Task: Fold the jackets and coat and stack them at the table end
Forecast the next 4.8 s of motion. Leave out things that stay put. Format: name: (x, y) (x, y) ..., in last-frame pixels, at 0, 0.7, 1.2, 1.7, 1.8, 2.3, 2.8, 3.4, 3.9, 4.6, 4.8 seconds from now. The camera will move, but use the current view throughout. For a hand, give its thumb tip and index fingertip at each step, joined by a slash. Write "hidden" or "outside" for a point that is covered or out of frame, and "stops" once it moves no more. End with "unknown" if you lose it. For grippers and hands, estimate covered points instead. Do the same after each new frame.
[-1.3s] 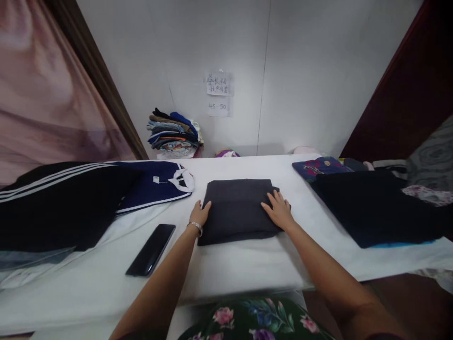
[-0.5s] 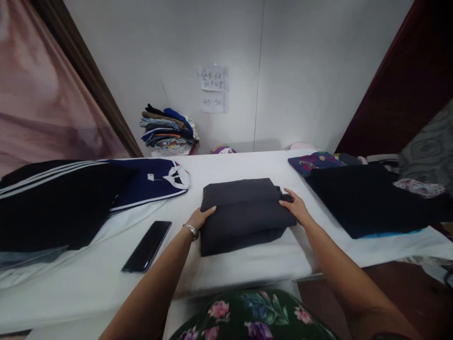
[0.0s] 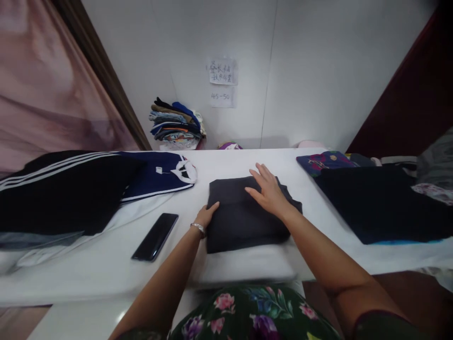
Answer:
right hand: (247, 187)/(248, 170) (257, 186)/(261, 181) (244, 181)/(246, 179) (240, 181)/(245, 185) (238, 179)/(241, 182) (227, 182)/(233, 184) (223, 183)/(229, 184) (253, 182)/(257, 183) (299, 201)/(302, 198) (294, 209)/(302, 199) (298, 214)/(295, 209)

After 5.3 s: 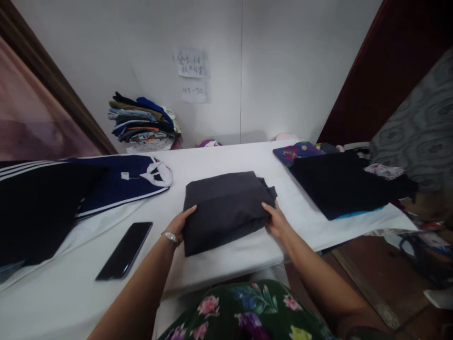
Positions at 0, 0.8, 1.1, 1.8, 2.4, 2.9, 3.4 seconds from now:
dark gray folded coat: (226, 210) (263, 155) (297, 139) (305, 148) stops
black folded garment: (340, 182) (340, 182) (340, 182) (340, 182) (332, 193) (330, 194) (326, 202)
left hand: (198, 209)/(201, 212) (241, 153)/(237, 150) (274, 135)/(269, 134) (303, 153)/(299, 158) (309, 161)/(306, 164) (306, 157)/(306, 155) unknown
right hand: (263, 205)/(267, 194) (306, 142)/(307, 129) (333, 130)/(336, 118) (327, 153)/(330, 150) (327, 153)/(333, 151) (313, 160)/(314, 164) (326, 160)/(325, 162)

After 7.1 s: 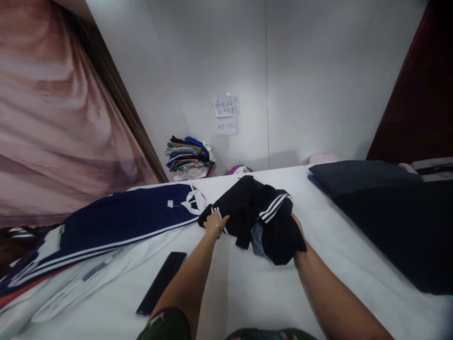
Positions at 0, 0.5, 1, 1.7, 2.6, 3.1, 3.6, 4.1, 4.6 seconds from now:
black jacket with white stripes: (255, 215) (257, 223) (258, 248) (260, 248) (255, 269) (252, 268) (253, 265) (253, 264) (259, 249)
left hand: (227, 215)/(218, 212) (223, 227)/(222, 229) (256, 295)/(247, 299) (260, 245)/(262, 239) (218, 269)/(220, 260) (242, 230)/(243, 227) (220, 175)/(217, 176) (253, 214)/(249, 216) (236, 165)/(236, 165)

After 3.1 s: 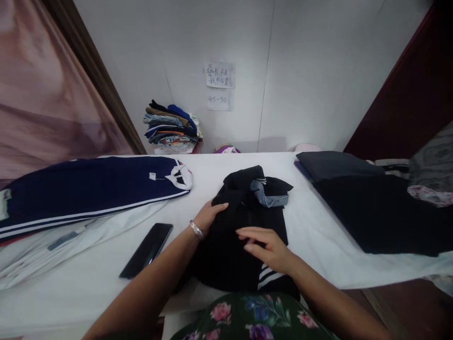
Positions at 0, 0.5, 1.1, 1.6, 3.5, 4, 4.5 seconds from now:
black jacket with white stripes: (239, 236) (237, 237) (238, 238) (246, 227) (255, 231) (253, 232) (249, 231)
left hand: (232, 204)/(232, 202) (211, 150)/(206, 151) (241, 192)/(236, 194) (228, 142)/(228, 142) (213, 177)/(208, 178) (198, 180)/(198, 179) (200, 178)/(195, 178)
right hand: (247, 251)/(238, 236) (275, 214)/(271, 209) (272, 207)/(268, 204) (264, 142)/(271, 131) (286, 190)/(291, 186) (336, 162)/(338, 159) (377, 145)/(396, 137)

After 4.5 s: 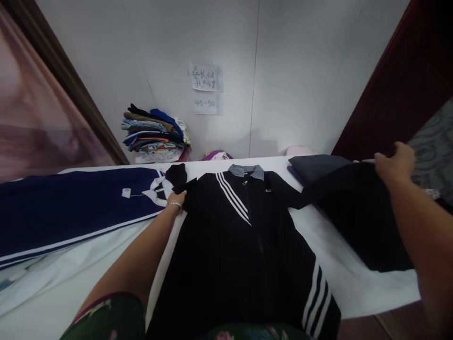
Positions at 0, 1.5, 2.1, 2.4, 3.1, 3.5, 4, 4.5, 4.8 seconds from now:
black jacket with white stripes: (244, 246) (252, 244) (247, 236) (247, 237) (247, 239) (247, 239) (240, 231) (238, 231) (243, 237)
left hand: (186, 191)/(180, 191) (201, 179)/(198, 176) (242, 171)/(232, 169) unknown
right hand: (373, 151)/(391, 142) (267, 176)/(271, 168) (259, 194)/(261, 187) (259, 194)/(261, 188) (259, 193)/(262, 187) (264, 189)/(265, 185) (306, 282)/(303, 259) (323, 281)/(316, 274) (360, 297)/(351, 281)

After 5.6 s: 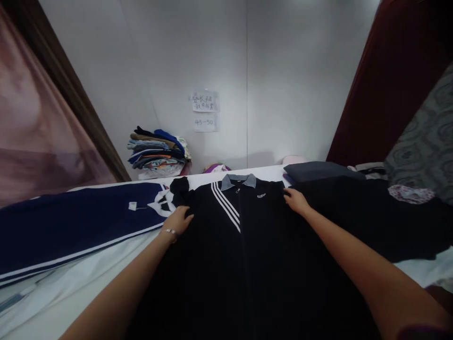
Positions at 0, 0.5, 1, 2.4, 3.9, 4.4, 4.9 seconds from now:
left hand: (193, 214)/(192, 208) (201, 195)/(197, 190) (198, 189)/(192, 188) (270, 287)/(271, 259) (272, 294)/(271, 262) (271, 289)/(269, 261) (267, 205)/(266, 202)
right hand: (286, 196)/(284, 189) (276, 188)/(280, 184) (272, 181)/(280, 174) (296, 230)/(296, 220) unknown

